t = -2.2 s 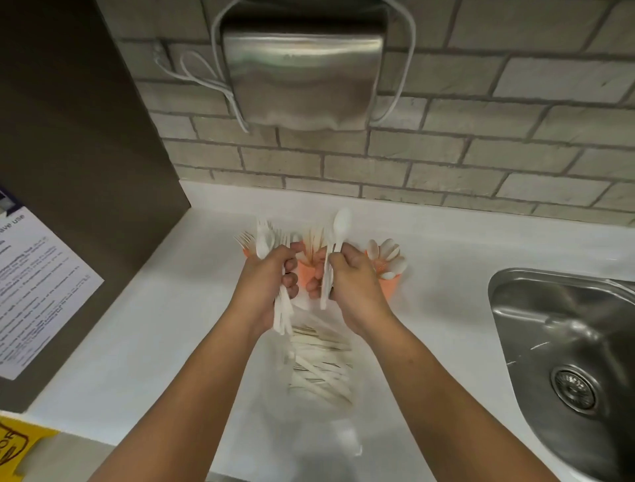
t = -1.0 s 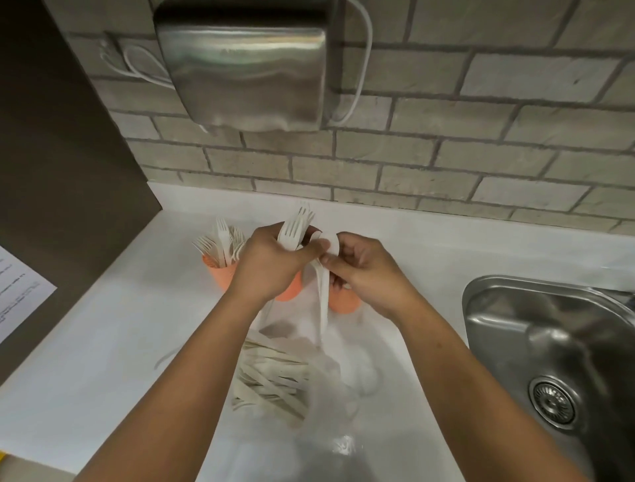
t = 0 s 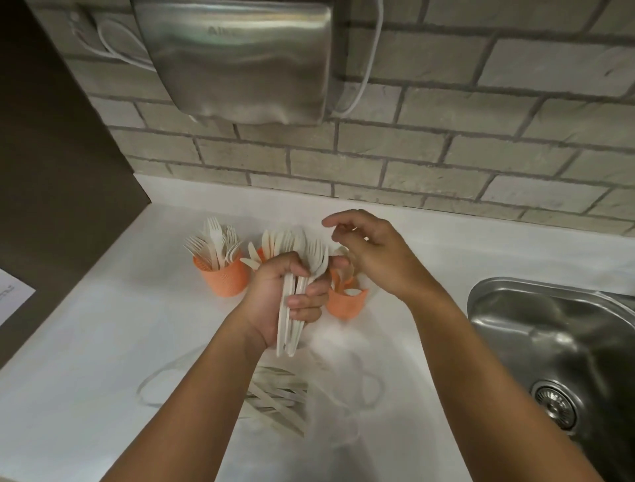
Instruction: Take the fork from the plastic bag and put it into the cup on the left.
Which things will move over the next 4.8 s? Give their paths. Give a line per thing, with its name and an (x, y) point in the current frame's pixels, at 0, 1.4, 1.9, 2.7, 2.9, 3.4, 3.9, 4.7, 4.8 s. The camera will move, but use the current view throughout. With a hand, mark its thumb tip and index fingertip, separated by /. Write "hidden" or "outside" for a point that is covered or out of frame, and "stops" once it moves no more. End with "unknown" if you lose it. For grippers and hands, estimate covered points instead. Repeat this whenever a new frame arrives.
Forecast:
bunch of white plastic forks: (299, 293) (256, 249) (203, 212) (208, 241) hidden hidden hidden hidden hidden
white plastic fork: hidden (221, 286) (116, 285) (142, 280) (138, 285) (138, 283) (191, 232) hidden hidden
left hand: (312, 275)/(347, 269) (250, 253)/(261, 268) (127, 237)/(149, 248) (173, 251)/(169, 252) (169, 249)/(162, 250) (117, 217)/(180, 250) (170, 250)/(173, 251) (196, 375)/(197, 321) (196, 363)/(202, 325)
right hand: (337, 232)/(324, 224) (256, 220)/(264, 239) (200, 183)/(212, 199) (207, 241)/(211, 209) (196, 228)/(207, 190) (161, 230)/(140, 223) (209, 197)/(201, 190) (201, 327)/(183, 339) (235, 384)/(226, 390)

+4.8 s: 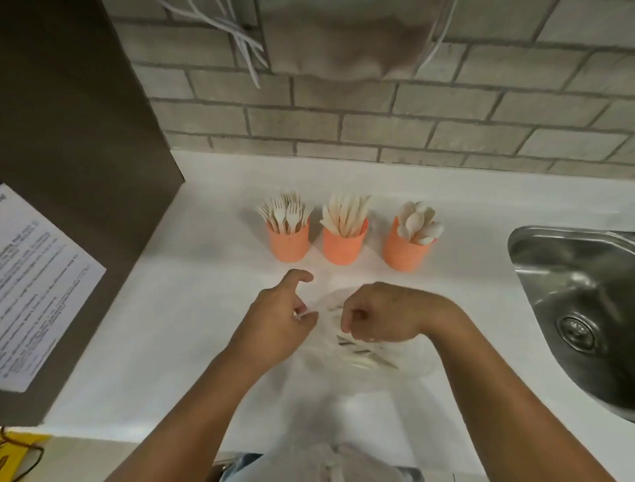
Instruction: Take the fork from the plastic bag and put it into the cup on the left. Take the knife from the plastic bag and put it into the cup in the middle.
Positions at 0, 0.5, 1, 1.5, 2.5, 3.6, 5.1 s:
clear plastic bag: (362, 343) (361, 328) (354, 326) (341, 318) (358, 330) stops
bunch of cream plastic knives: hidden (347, 325) (350, 313) (344, 296) (394, 298) (498, 228) (389, 253)
white plastic spoon: hidden hidden hidden hidden (360, 265) (426, 196) hidden
left hand: (319, 309)/(313, 277) (309, 281)/(321, 272) (289, 274)/(299, 263) (271, 264)/(283, 251) (347, 231)/(346, 225) (434, 165)/(436, 162) (392, 219)/(395, 225)
right hand: (359, 324)/(347, 331) (365, 337)/(358, 313) (356, 326)/(367, 320) (346, 316)/(351, 313) (369, 285)/(367, 306) (480, 213)/(480, 223) (380, 270)/(373, 267)

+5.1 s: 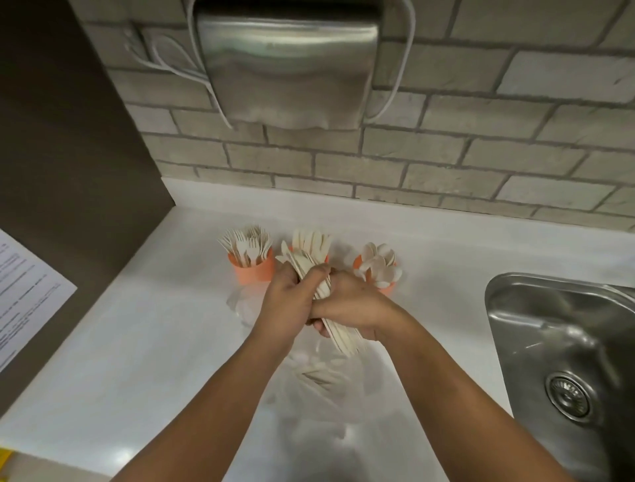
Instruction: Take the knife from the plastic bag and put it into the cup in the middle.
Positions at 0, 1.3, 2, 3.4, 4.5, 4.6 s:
bunch of cream plastic knives: (319, 298) (296, 296) (261, 289) (269, 283) (268, 276) (266, 273)
few cream plastic knives: hidden hidden (337, 207) (302, 246) hidden hidden
left hand: (323, 265)/(329, 270) (316, 280)/(325, 285) (276, 272)/(286, 269) (286, 264)/(295, 266) (285, 254)/(297, 254) (280, 254)/(293, 256)
right hand: (308, 316)/(303, 311) (307, 249)/(317, 270) (349, 176)/(349, 193) (299, 214)/(296, 212) (316, 220)/(319, 237) (320, 213)/(323, 231)

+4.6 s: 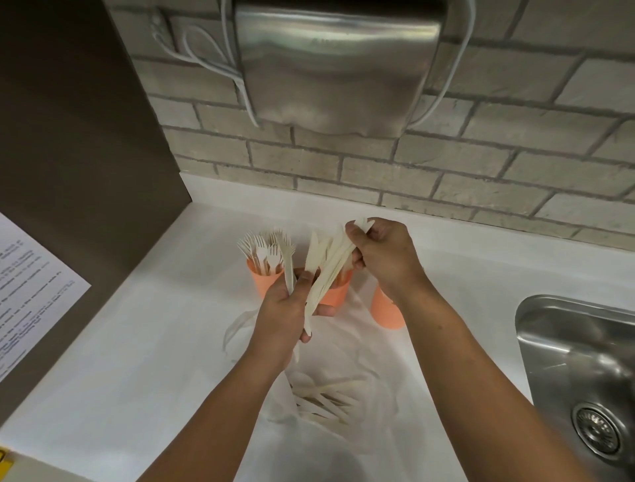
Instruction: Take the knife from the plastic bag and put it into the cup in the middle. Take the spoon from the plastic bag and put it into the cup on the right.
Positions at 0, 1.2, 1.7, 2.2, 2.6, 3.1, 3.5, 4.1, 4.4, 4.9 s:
clear plastic bag: (325, 383) (325, 383) (325, 383) (325, 383) (325, 383) (325, 383) (325, 383) (325, 383) (325, 383) (289, 410)
bunch of cream plastic knives: (291, 288) (283, 291) (289, 297) (293, 300) (299, 309) (341, 225) (331, 265) hidden hidden hidden
few cream plastic knives: (333, 266) (322, 259) hidden hidden hidden hidden hidden hidden hidden hidden
cream plastic knife: hidden (300, 259) (329, 255) (337, 261) hidden hidden hidden hidden hidden hidden
bunch of white plastic spoons: hidden hidden hidden hidden hidden (327, 400) (327, 400) (327, 400) (306, 406) (293, 397)
left hand: (307, 269)/(320, 271) (291, 269)/(304, 280) (300, 271)/(317, 274) (301, 277)/(326, 287) (325, 295)/(326, 303) (321, 299)/(317, 289) (318, 326)/(318, 322) (320, 377)/(332, 382) (283, 429)/(286, 394) (261, 456)/(265, 370)
right hand: (351, 226)/(352, 244) (328, 230)/(334, 204) (353, 217)/(348, 235) (343, 252)/(342, 239) (313, 239)/(299, 249) (374, 191)/(363, 196) (334, 256)/(337, 245) (332, 291)/(313, 310) (321, 402)/(326, 379) (307, 427)/(312, 386)

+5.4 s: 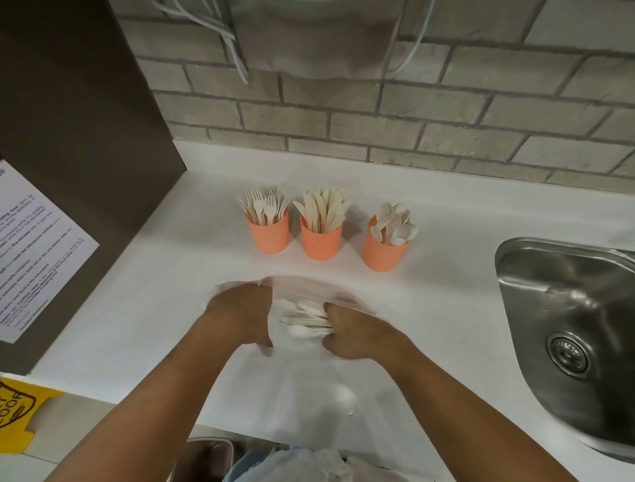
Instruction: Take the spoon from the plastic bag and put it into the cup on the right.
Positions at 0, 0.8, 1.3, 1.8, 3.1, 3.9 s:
clear plastic bag: (296, 318) (346, 295) stops
bunch of white plastic spoons: (310, 320) (322, 314) (323, 302) (329, 291) (371, 216) (328, 256)
left hand: (272, 355)/(272, 296) (304, 285)/(317, 296) (322, 272)/(316, 279) (340, 278)/(334, 252) (288, 242)/(324, 241) (346, 244)/(348, 246)
right hand: (330, 336)/(333, 329) (311, 341)/(315, 328) (309, 329)/(314, 329) (315, 323)/(317, 318) (331, 214)/(340, 223) (322, 289)/(318, 285)

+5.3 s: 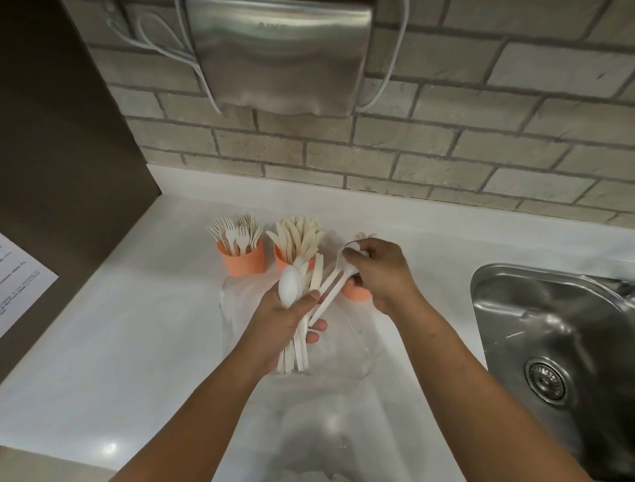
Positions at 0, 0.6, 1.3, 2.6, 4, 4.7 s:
bunch of white plastic spoons: (295, 313) (294, 307) (292, 304) (293, 303) (256, 312) (262, 314)
pair of white plastic spoons: (335, 280) (335, 256) (338, 255) hidden hidden hidden
cream plastic knife: (314, 288) (309, 278) (304, 275) (321, 269) (305, 236) hidden
left hand: (316, 291)/(315, 284) (314, 285)/(318, 288) (309, 278)/(308, 277) (318, 276)/(320, 266) (275, 282)/(277, 285) (292, 301)/(308, 282)
right hand: (348, 258)/(348, 265) (349, 237)/(342, 225) (362, 240)/(368, 227) (325, 244)/(323, 248) (304, 211)/(316, 219) (290, 250)/(283, 251)

